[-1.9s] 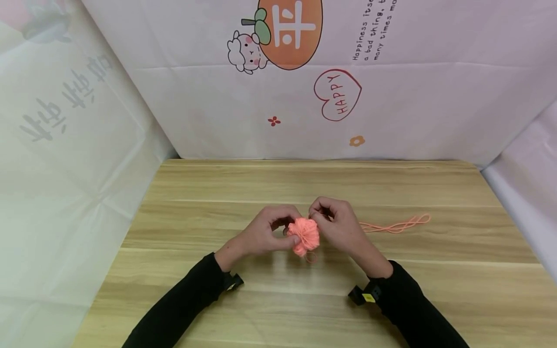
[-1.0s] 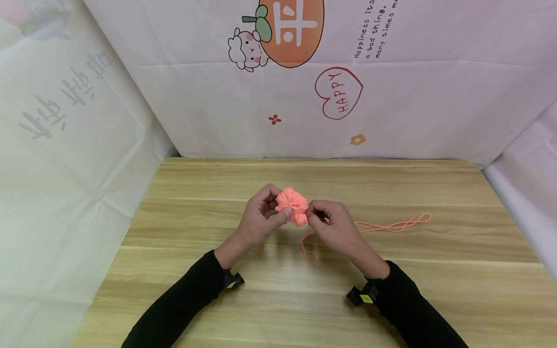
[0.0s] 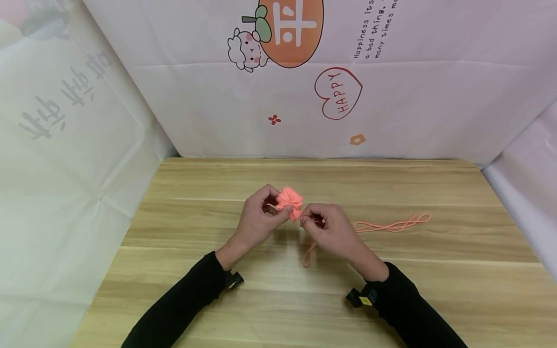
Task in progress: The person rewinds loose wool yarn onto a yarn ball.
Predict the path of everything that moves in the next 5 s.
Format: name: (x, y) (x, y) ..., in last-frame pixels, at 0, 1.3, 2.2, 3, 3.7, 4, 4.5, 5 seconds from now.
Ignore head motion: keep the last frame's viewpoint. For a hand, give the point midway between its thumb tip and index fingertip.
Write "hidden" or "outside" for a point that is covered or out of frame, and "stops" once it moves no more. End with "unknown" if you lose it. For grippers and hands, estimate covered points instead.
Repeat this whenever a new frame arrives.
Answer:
coral pink yarn ball: (290, 202) (298, 223) (303, 229) (301, 220) (291, 203) (288, 199) (286, 198) (293, 206)
left hand: (292, 206) (301, 223) (303, 228) (299, 218) (289, 206) (286, 202) (285, 203) (292, 209)
right hand: (308, 224) (309, 214) (312, 209) (312, 211) (311, 219) stops

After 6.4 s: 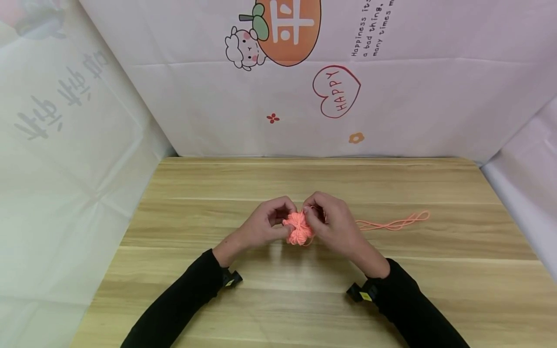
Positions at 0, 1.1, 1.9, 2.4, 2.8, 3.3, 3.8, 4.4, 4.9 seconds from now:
coral pink yarn ball: (298, 228) (296, 216) (289, 201) (285, 195) (287, 198) (294, 210) (296, 223) (303, 235) (303, 230)
left hand: (299, 225) (294, 215) (286, 202) (284, 198) (287, 201) (294, 212) (301, 221) (302, 231) (300, 227)

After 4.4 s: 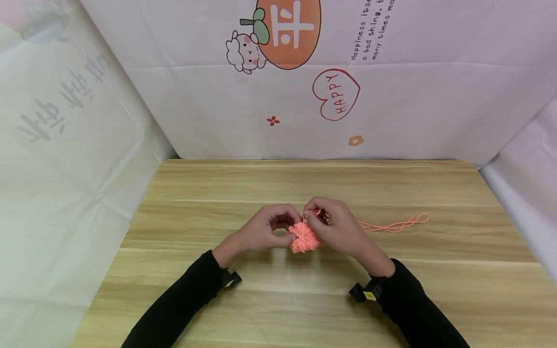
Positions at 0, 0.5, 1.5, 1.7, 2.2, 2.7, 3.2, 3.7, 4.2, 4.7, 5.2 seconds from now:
coral pink yarn ball: (304, 237) (303, 232) (292, 207) (289, 203) (288, 198) (290, 203) (294, 208) (299, 221) (302, 231) (301, 231) (299, 227)
left hand: (303, 233) (300, 229) (288, 207) (286, 203) (287, 202) (288, 205) (292, 210) (299, 221) (301, 229) (297, 228) (295, 224)

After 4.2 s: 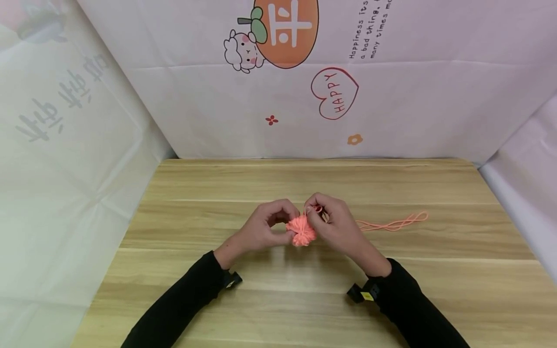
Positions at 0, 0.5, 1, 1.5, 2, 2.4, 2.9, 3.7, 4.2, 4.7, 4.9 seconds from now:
coral pink yarn ball: (301, 230) (300, 230) (297, 226) (289, 209) (286, 200) (285, 196) (291, 201) (296, 215) (299, 223) (302, 228) (303, 228)
left hand: (300, 228) (296, 227) (293, 224) (285, 210) (282, 200) (283, 201) (289, 207) (298, 216) (300, 222) stops
right hand: (311, 212) (311, 210) (309, 212) (310, 219) (303, 225) (302, 227) (305, 224) (310, 218) (313, 213) stops

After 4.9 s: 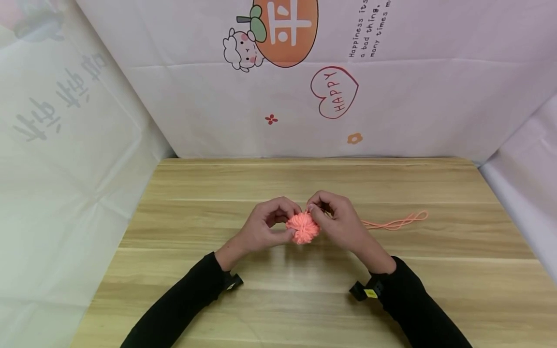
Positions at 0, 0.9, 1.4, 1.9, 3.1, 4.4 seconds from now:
coral pink yarn ball: (303, 228) (296, 216) (292, 207) (289, 202) (298, 206) (284, 202)
left hand: (300, 226) (290, 217) (286, 209) (284, 207) (298, 205) (289, 205)
right hand: (314, 210) (308, 213) (300, 215) (302, 221) (306, 208) (305, 223)

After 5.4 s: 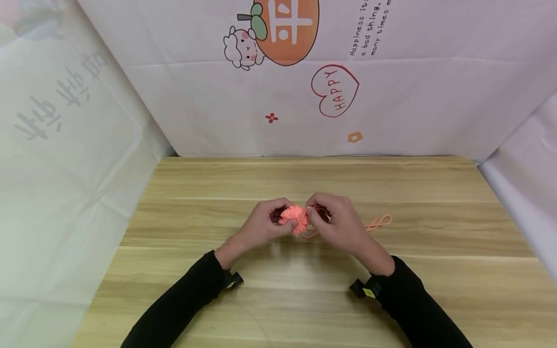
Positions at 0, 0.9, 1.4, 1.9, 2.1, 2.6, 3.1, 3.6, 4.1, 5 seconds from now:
coral pink yarn ball: (294, 218) (299, 225) (293, 211) (284, 196) (285, 197) (293, 206) (297, 211) (301, 222) (306, 231) (299, 216)
left hand: (302, 221) (304, 227) (297, 212) (288, 198) (288, 199) (297, 209) (301, 215) (305, 224) (310, 232) (302, 217)
right hand: (313, 213) (311, 212) (310, 216) (304, 222) (304, 223) (309, 220) (312, 214) stops

